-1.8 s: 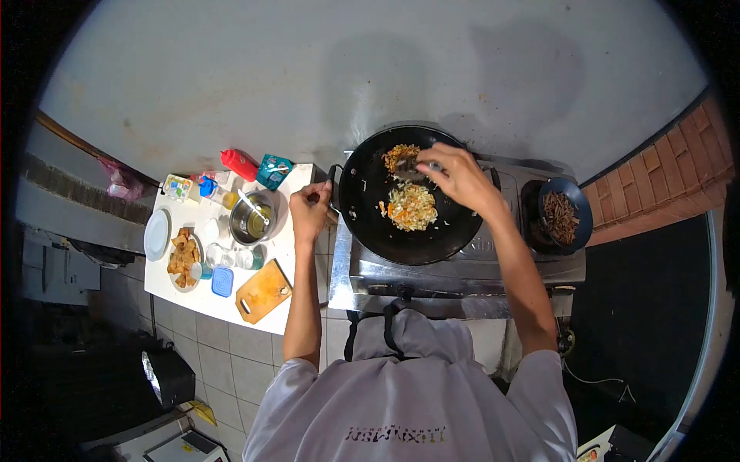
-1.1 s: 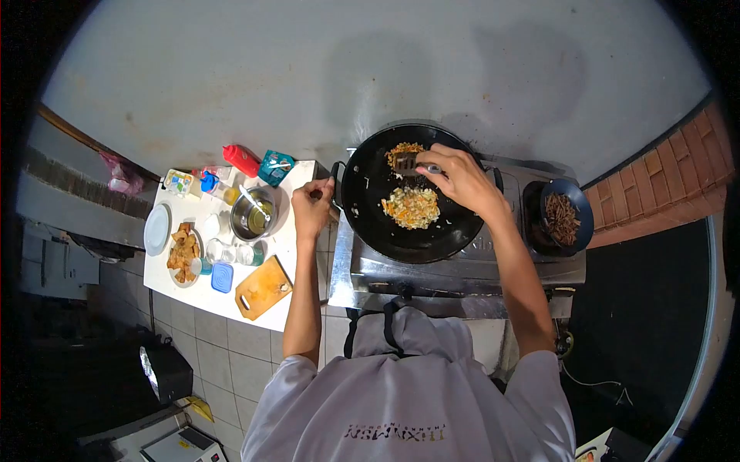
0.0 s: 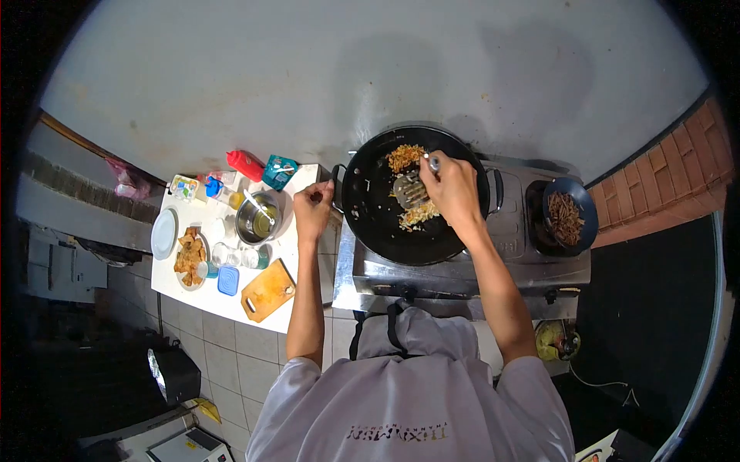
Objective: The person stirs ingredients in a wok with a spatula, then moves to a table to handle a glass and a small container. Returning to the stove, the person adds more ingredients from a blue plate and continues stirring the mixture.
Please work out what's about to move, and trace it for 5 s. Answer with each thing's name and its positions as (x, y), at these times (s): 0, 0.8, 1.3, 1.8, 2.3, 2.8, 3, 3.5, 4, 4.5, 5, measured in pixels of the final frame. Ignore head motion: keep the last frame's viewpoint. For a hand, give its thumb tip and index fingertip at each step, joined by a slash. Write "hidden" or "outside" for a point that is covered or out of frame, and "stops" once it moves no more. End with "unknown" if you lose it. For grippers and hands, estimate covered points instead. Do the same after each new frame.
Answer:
slotted metal spatula: (417, 184) (415, 214) (463, 221) (490, 242) (496, 235) stops
left hand: (332, 179)/(330, 183) (333, 180)/(331, 184) (331, 181)/(328, 181) (335, 185)/(325, 180) (348, 322)/(352, 323) (281, 387)/(258, 382) (303, 394)/(275, 381) (241, 331)/(220, 316) (203, 276)/(185, 270) (222, 259)/(218, 237) (210, 269)/(234, 254)
right hand: (422, 156)/(430, 160) (415, 209)/(416, 196) (488, 240)/(481, 225) (531, 267)/(532, 253) (514, 266)/(518, 254) (323, 386)/(303, 400) (304, 359)/(291, 374) (240, 323)/(236, 339) (218, 270)/(211, 283) (210, 280)/(212, 257) (205, 280)/(212, 255)

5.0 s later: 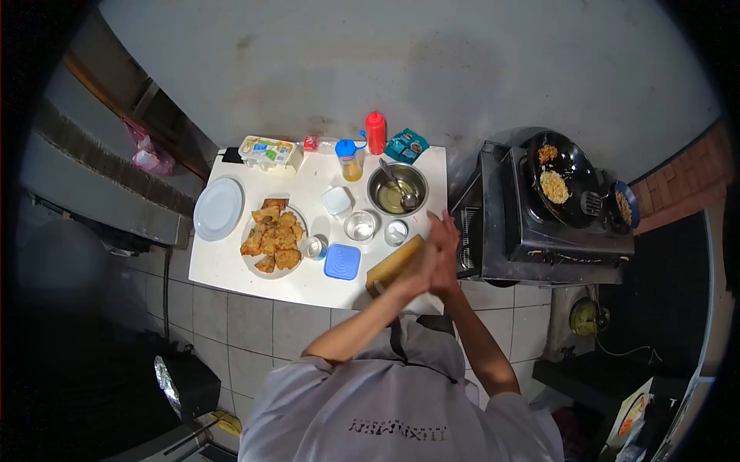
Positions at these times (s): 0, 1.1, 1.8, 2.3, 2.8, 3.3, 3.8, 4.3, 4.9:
small teal-banded glass: (314, 247) (314, 247) (312, 243) (320, 242) (320, 232) stops
left hand: (434, 226)/(437, 214) (370, 236)/(353, 207) (329, 240)/(308, 213) (324, 253)/(314, 234) (325, 237)/(312, 217) (335, 222)/(336, 186) (335, 210)/(336, 185) (336, 216)/(330, 185) (334, 217)/(328, 186)
right hand: (422, 240)/(427, 211) (388, 243)/(402, 214) (392, 236)/(403, 210) (404, 247)/(413, 231) (402, 245)/(411, 232) (422, 240)/(426, 241) (427, 249)/(431, 250) (419, 249)/(422, 248) (418, 247)/(421, 247)

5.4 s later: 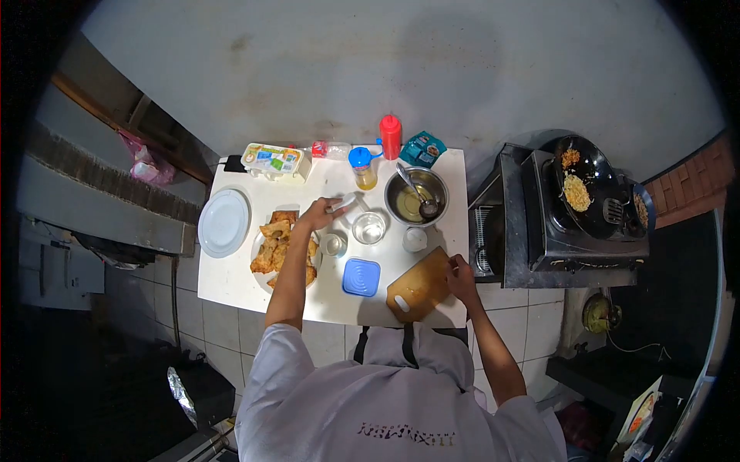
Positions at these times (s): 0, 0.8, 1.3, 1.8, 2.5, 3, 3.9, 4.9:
slotted metal spatula: (626, 219) (626, 219) (626, 219) (617, 222) (634, 191) (640, 181) (616, 183) (627, 178)
left hand: (346, 208)/(341, 198) (356, 167)/(349, 150) (569, 199)/(564, 186) (560, 174)/(549, 165) (553, 171)/(544, 167) stops
right hand: (446, 260)/(448, 260) (534, 265)/(533, 271) (624, 245)/(631, 233) (617, 233)/(621, 226) (638, 192)/(640, 191) (639, 170)/(638, 172) (614, 169)/(614, 176) (624, 166)/(623, 174)

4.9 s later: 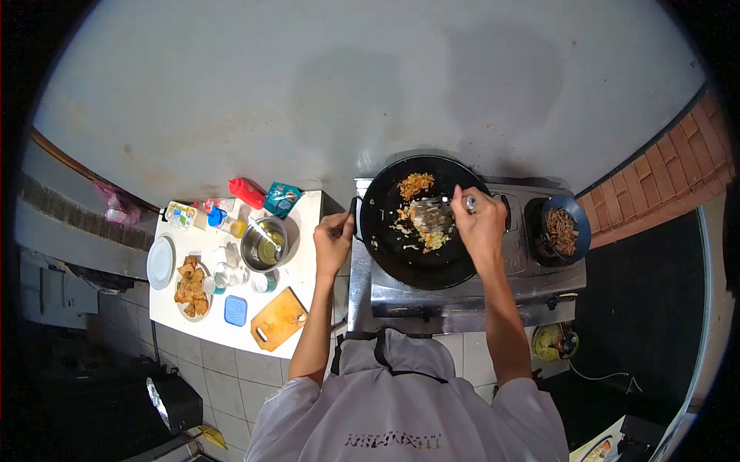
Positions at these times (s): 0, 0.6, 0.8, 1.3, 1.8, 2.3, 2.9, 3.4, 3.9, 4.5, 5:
slotted metal spatula: (446, 210) (422, 221) (410, 219) (428, 210) (429, 207) (431, 203) (439, 206) (455, 220) (443, 222) (477, 205) (452, 219)
right hand: (453, 190)/(459, 201) (418, 215)/(427, 216) (415, 203)/(424, 208) (440, 192)/(447, 201) (436, 212)/(444, 204) (440, 201)/(445, 191) (439, 202)/(442, 192) (458, 189)/(463, 194) (447, 199)/(453, 200) (479, 182)/(484, 186) (456, 196)/(460, 197)

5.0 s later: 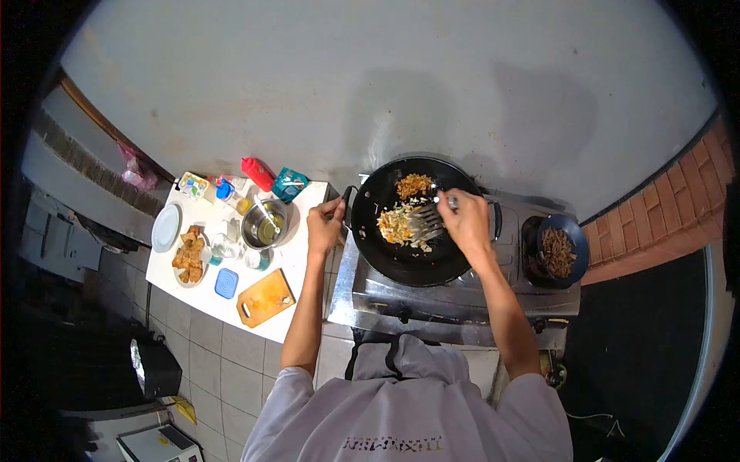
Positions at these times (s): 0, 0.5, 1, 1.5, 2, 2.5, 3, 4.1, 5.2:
slotted metal spatula: (437, 215) (427, 215) (421, 230) (427, 204) (438, 204) (429, 202) (435, 208) (444, 214) (452, 193)
right hand: (443, 192)/(448, 195) (436, 185)/(443, 196) (424, 230)/(429, 225) (440, 180)/(445, 185) (444, 181)/(450, 188) (438, 180)/(444, 184) (444, 178)/(449, 187) (459, 182)/(465, 198) (455, 174)/(460, 177)

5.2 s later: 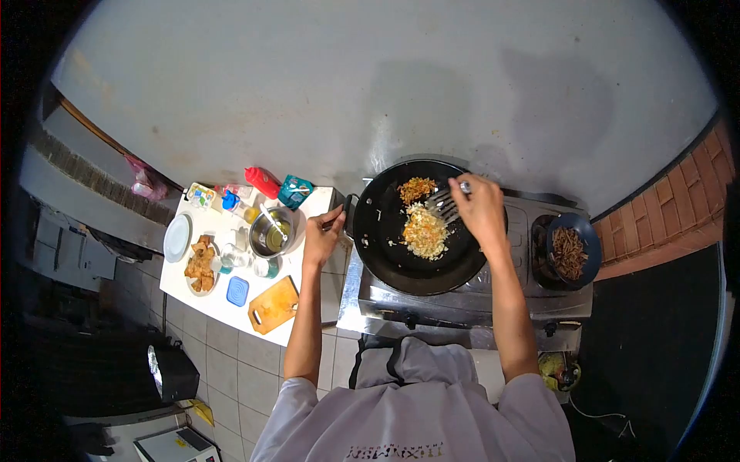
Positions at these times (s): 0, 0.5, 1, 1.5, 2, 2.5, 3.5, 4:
slotted metal spatula: (452, 199) (421, 212) (418, 199) (457, 204) (433, 221) (415, 236) (440, 226) (459, 207)
right hand: (454, 179)/(460, 182) (420, 205)/(424, 198) (419, 201)/(422, 191) (450, 183)/(455, 180) (435, 198)/(442, 200) (419, 224)/(425, 220) (445, 214)/(451, 207) (468, 200)/(473, 198)

